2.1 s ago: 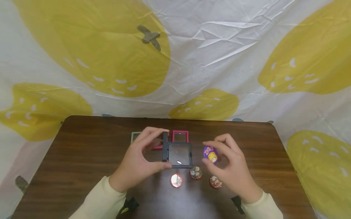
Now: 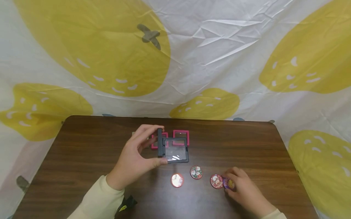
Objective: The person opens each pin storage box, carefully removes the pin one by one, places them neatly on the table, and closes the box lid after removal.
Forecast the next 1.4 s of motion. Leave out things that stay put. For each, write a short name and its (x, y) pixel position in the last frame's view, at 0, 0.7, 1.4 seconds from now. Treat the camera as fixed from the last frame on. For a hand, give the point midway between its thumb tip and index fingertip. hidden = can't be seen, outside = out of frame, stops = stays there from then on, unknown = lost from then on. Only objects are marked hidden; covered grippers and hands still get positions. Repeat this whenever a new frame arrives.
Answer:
black pin storage box with clear window: (174, 150) (175, 149) (191, 144)
left hand: (164, 141) (165, 140) (180, 135)

